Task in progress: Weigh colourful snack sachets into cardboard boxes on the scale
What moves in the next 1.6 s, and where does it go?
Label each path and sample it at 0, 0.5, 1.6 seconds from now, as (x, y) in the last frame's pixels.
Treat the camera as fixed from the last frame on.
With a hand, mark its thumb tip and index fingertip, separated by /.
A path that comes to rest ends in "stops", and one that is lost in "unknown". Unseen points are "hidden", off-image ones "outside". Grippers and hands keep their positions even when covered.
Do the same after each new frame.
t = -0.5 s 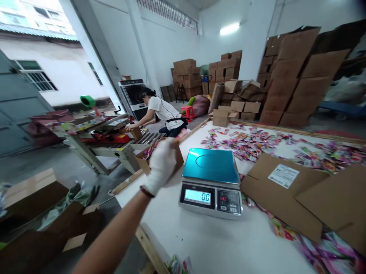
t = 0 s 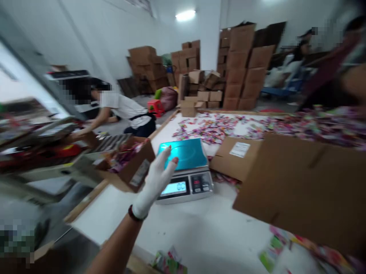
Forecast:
cardboard box with shipping label: hidden (298, 245) (261, 262)
left hand: (175, 158)/(172, 149) (235, 181)/(222, 177) (236, 255)/(237, 217)

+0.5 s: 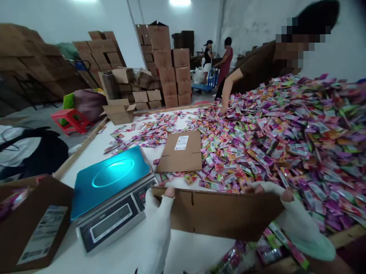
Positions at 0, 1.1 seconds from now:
cardboard box with shipping label: (220, 213) (198, 251)
left hand: (167, 186)/(161, 185) (175, 266)/(174, 222)
right hand: (274, 188)/(253, 194) (234, 218)/(234, 197)

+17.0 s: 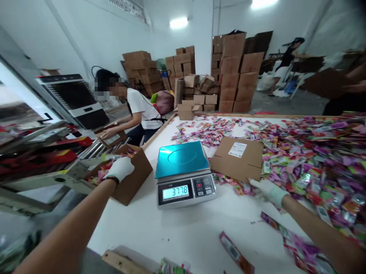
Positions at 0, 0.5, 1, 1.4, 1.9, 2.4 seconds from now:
cardboard box with shipping label: (123, 175) (140, 170) stops
cardboard box with shipping label: (238, 158) (255, 178) (294, 223) (263, 214) (270, 241) (249, 240)
handful of colourful snack sachets: (109, 167) (148, 156) stops
left hand: (133, 161)/(129, 165) (187, 163)/(182, 155) (233, 183)/(214, 178) (245, 205)/(216, 184) (248, 273)/(243, 260) (214, 230)/(203, 197)

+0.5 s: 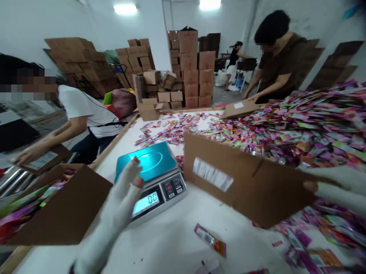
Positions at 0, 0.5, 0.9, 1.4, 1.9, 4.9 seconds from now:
cardboard box with shipping label: (217, 169) (246, 201) (223, 203) (229, 227) (213, 234) (214, 185)
left hand: (141, 176)/(139, 166) (194, 182)/(178, 182) (205, 201)/(178, 189) outside/(208, 259) (179, 241)/(165, 208) (210, 183)/(202, 182)

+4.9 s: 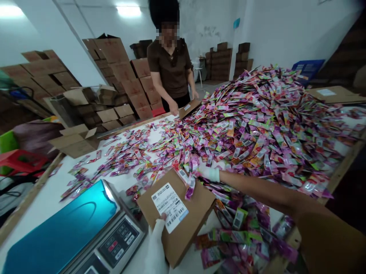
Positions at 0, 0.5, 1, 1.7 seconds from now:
cardboard box with shipping label: (174, 212) (190, 204) (188, 210) (185, 222)
handful of colourful snack sachets: hidden hidden (175, 203) (183, 214)
left hand: (166, 214)/(162, 214) (171, 213)/(170, 208) unknown

